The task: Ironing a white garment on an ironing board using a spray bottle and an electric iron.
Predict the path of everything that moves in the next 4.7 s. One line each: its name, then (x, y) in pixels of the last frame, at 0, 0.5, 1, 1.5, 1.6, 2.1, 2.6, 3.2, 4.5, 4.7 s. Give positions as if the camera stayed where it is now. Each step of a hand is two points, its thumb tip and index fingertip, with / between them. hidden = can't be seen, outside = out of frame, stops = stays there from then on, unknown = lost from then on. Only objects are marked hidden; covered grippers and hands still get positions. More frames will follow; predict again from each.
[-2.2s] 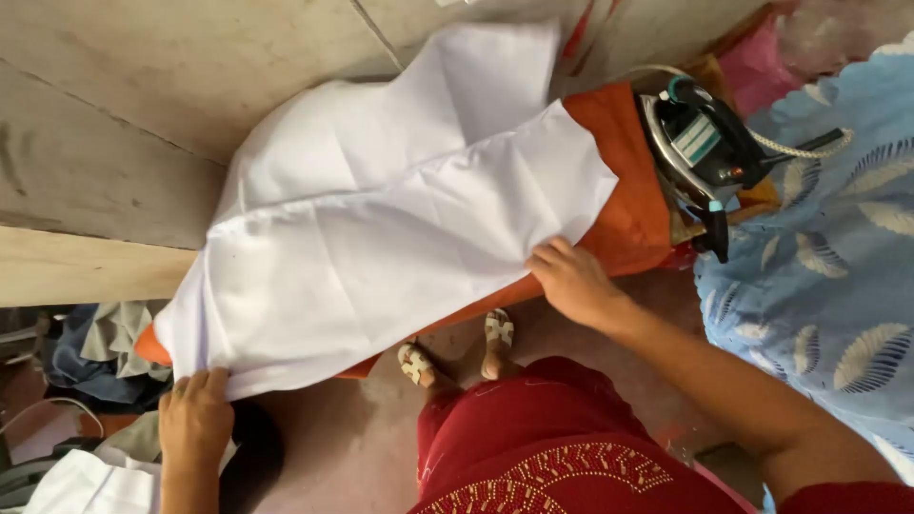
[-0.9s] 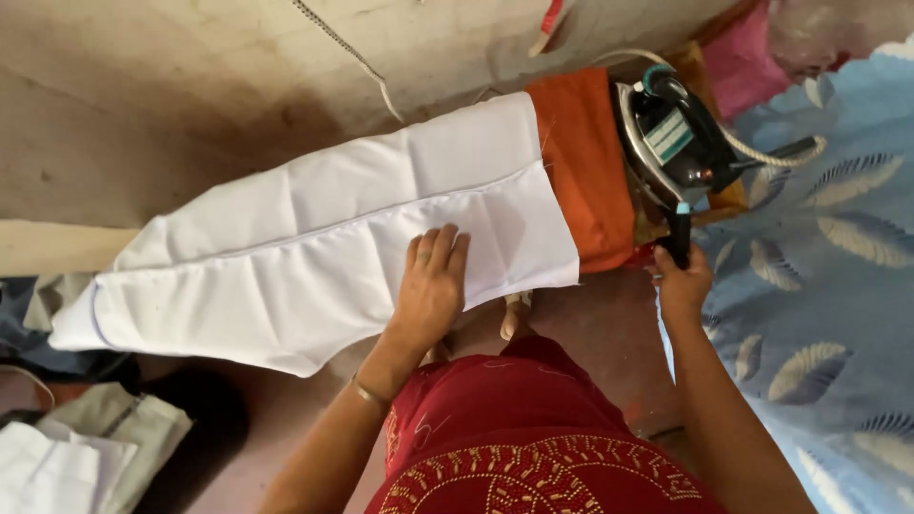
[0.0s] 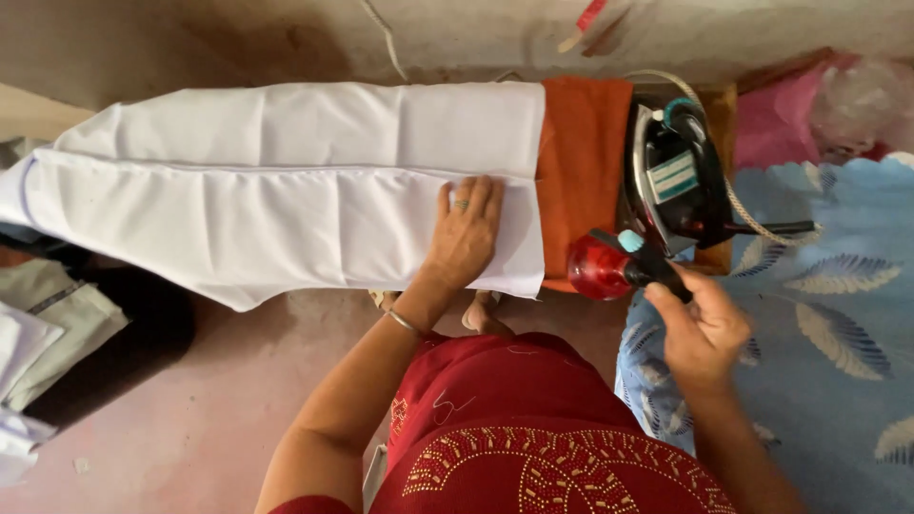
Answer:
red spray bottle: (617, 266) (599, 265) (592, 267) (557, 267) (545, 264) (495, 259) (491, 258) (441, 266) (265, 258) (241, 252)
left hand: (485, 214)/(497, 180) (534, 242)/(536, 194) (550, 249)/(548, 188) (536, 252)/(527, 192) (519, 248)/(505, 188) (467, 221)/(436, 170) (449, 226)/(425, 181) (451, 235)/(422, 179) (320, 211)/(273, 171) (296, 207)/(249, 168)
right hand: (654, 287)/(664, 270) (581, 260)/(579, 214) (559, 243)/(558, 230) (541, 244)/(538, 236) (532, 243)/(527, 230) (500, 234)/(490, 227) (496, 236)/(487, 227) (452, 236)/(442, 234) (309, 223)/(304, 224) (289, 221)/(286, 223)

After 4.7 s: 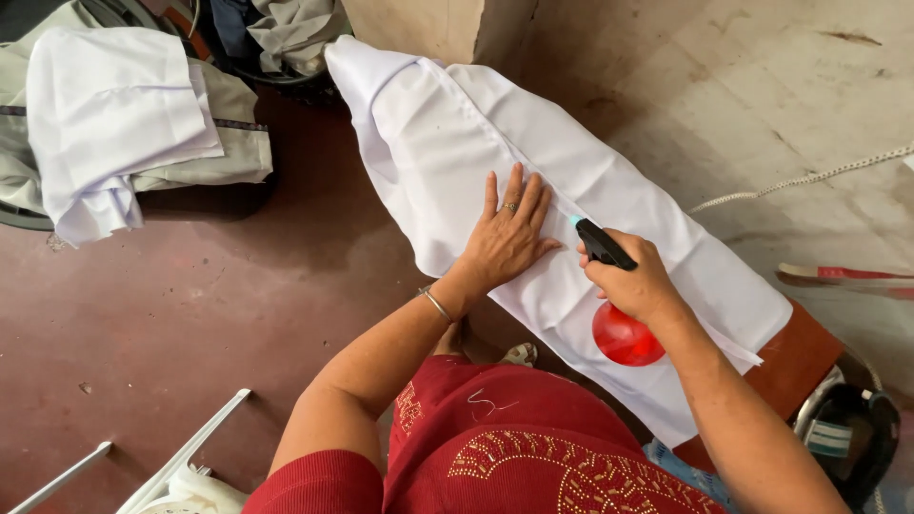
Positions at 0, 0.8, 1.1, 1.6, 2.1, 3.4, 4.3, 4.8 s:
white garment: (550, 221) (550, 221) (550, 221) (550, 221) (541, 219) (604, 246) (604, 246) (593, 226)
red spray bottle: (623, 300) (564, 237) (561, 233) (614, 284) (621, 297) (655, 365) (605, 301) (598, 302)
left hand: (564, 246)/(548, 189) (509, 179)/(487, 124) (478, 153)/(473, 125) (469, 152)/(464, 115) (462, 148)/(461, 109) (545, 264)/(551, 215) (542, 240)/(543, 191) (385, 136)/(337, 90)
right hand: (589, 268)/(582, 266) (533, 209)/(525, 208) (530, 206)/(522, 200) (588, 266)/(579, 243) (591, 279)/(582, 259) (631, 343)/(620, 317) (575, 272)/(563, 223) (569, 273)/(558, 227)

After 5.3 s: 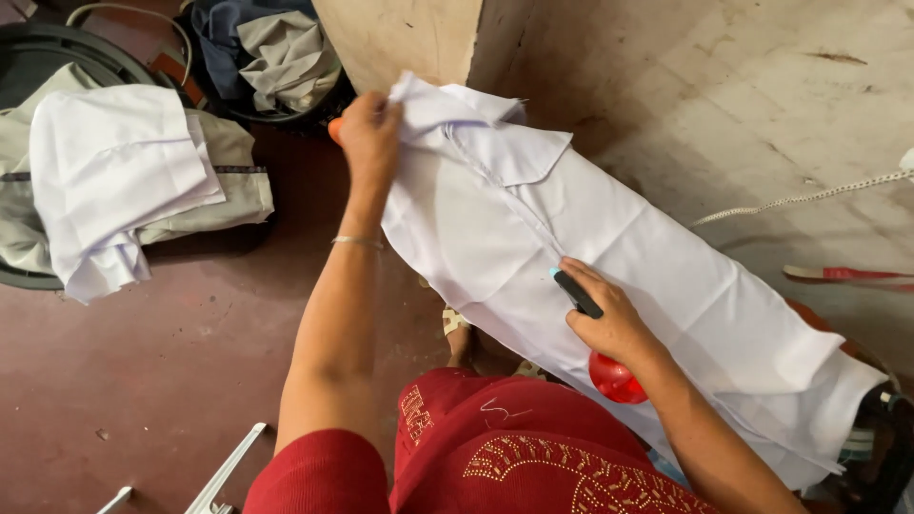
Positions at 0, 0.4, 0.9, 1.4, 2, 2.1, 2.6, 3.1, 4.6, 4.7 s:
white garment: (600, 254) (579, 245) (585, 241) (585, 241) (585, 241) (585, 241) (585, 241) (585, 241) (631, 298) (628, 299)
red spray bottle: (607, 343) (612, 340) (615, 340) (607, 322) (586, 296) (588, 295) (585, 293) (572, 272) (701, 442) (702, 441)
left hand: (392, 107)/(388, 120) (421, 177)/(425, 159) (534, 251)/(530, 215) (534, 250)/(527, 199) (530, 222)/(523, 197) (530, 212)/(524, 197) (521, 194)/(513, 174) (522, 221)/(519, 173) (575, 317)/(571, 268) (575, 316)/(571, 265)
right hand: (582, 313)/(561, 262) (583, 312)/(564, 263) (584, 310)/(567, 262) (580, 296)/(565, 277) (557, 265)/(548, 251) (561, 266)/(550, 250) (558, 263)/(549, 249) (537, 233)/(535, 229) (678, 409)/(667, 386) (680, 411)/(669, 388)

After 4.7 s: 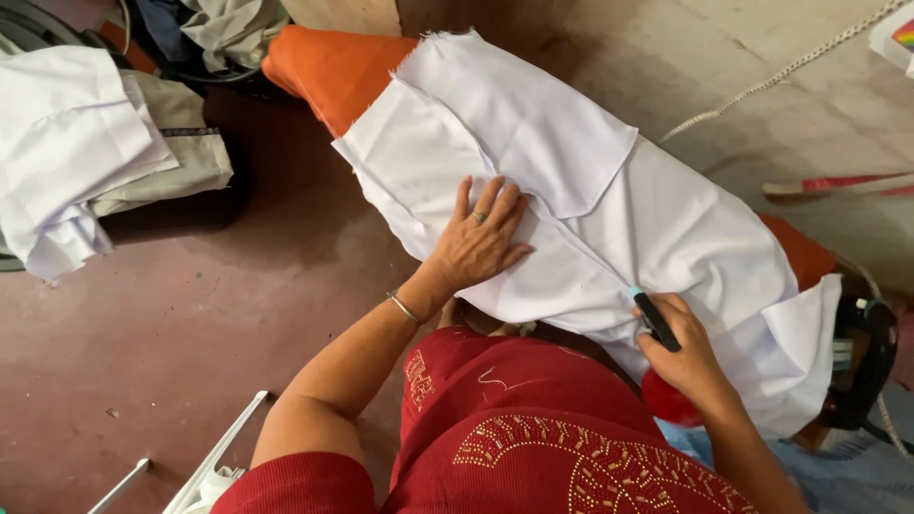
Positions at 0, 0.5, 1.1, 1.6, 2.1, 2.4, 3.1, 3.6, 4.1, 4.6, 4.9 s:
red spray bottle: (668, 366) (659, 366) (595, 298) (582, 286) (569, 274) (572, 271) (576, 272) (567, 266) (549, 237) (532, 218) (522, 206)
left hand: (532, 251)/(525, 197) (530, 250)/(524, 187) (526, 249)/(519, 189) (529, 253)/(525, 190) (532, 255)/(525, 194) (521, 247)/(514, 187) (488, 217)/(481, 156) (491, 216)/(486, 154) (492, 213)/(483, 153) (484, 197)/(460, 130) (483, 192)/(452, 123)
right hand: (646, 338)/(636, 317) (638, 343)/(625, 314) (560, 267)/(552, 255) (550, 258)/(541, 245) (537, 247)/(531, 230) (545, 244)/(530, 199) (548, 247)/(531, 201) (541, 244)/(525, 211) (508, 201)/(509, 202) (493, 184)/(489, 182) (484, 173)/(483, 172)

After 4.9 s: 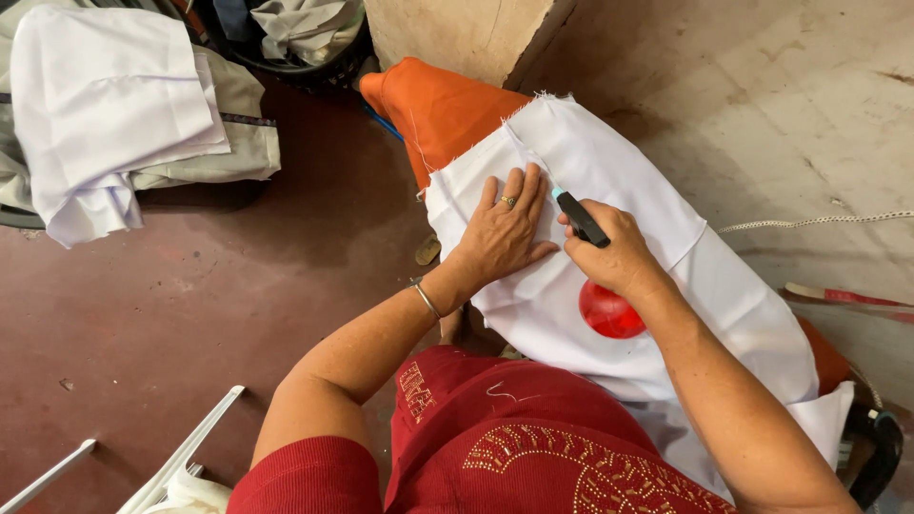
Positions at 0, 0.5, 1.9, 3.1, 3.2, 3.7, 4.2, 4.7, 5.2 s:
white garment: (640, 288) (640, 288) (638, 282) (630, 266) (629, 266) (622, 269) (626, 296) (624, 302) (617, 274)
red spray bottle: (603, 274) (600, 264) (580, 293) (538, 258) (540, 254) (546, 286) (623, 446) (601, 482) (599, 471)
left hand: (557, 249)/(543, 179) (557, 233)/(530, 159) (498, 137)/(518, 96) (439, 152)/(436, 156) (439, 152)/(436, 156) (430, 152)/(420, 149) (618, 307)/(620, 253) (613, 282)/(625, 226) (560, 194)/(563, 134)
right hand: (570, 235)/(568, 233) (568, 220)/(562, 218) (548, 264)/(527, 251) (496, 226)/(492, 218) (498, 218)/(493, 214) (504, 257)/(504, 245) (607, 416)/(602, 397) (591, 457)/(588, 432) (602, 452)/(608, 428)

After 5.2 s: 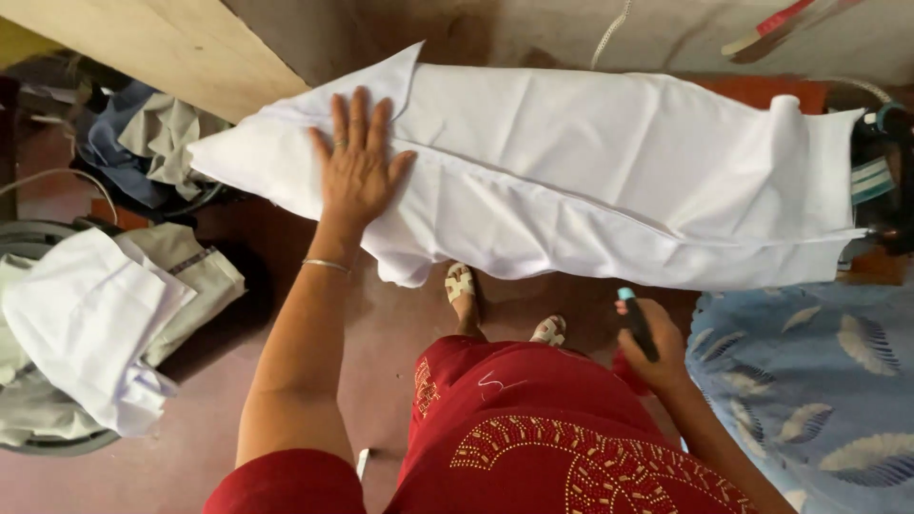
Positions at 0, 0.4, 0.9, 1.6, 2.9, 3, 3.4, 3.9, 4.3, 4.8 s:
white garment: (536, 171) (508, 180) (516, 173) (529, 176) (475, 174) (494, 181) (512, 179) (526, 175) (569, 156) (541, 163)
red spray bottle: (637, 350) (633, 371) (633, 336) (692, 263) (588, 197) (667, 224) (813, 318) (786, 289) (800, 288) (808, 288)
left hand: (413, 149)/(383, 97) (331, 154)/(294, 102) (557, 220)/(568, 173) (612, 294)/(624, 257) (503, 289)/(514, 272) (520, 290)/(530, 271) (620, 220)/(618, 163) (569, 94)/(528, 56) (634, 214)/(626, 159) (587, 237)/(597, 193)
right hand: (629, 332)/(623, 307) (623, 352)/(619, 335) (600, 311)/(601, 293) (642, 237)/(633, 227) (566, 167)/(549, 138) (648, 197)/(644, 151) (805, 291)/(811, 297) (761, 280)/(784, 271) (762, 302)/(782, 281) (846, 146)/(901, 98)

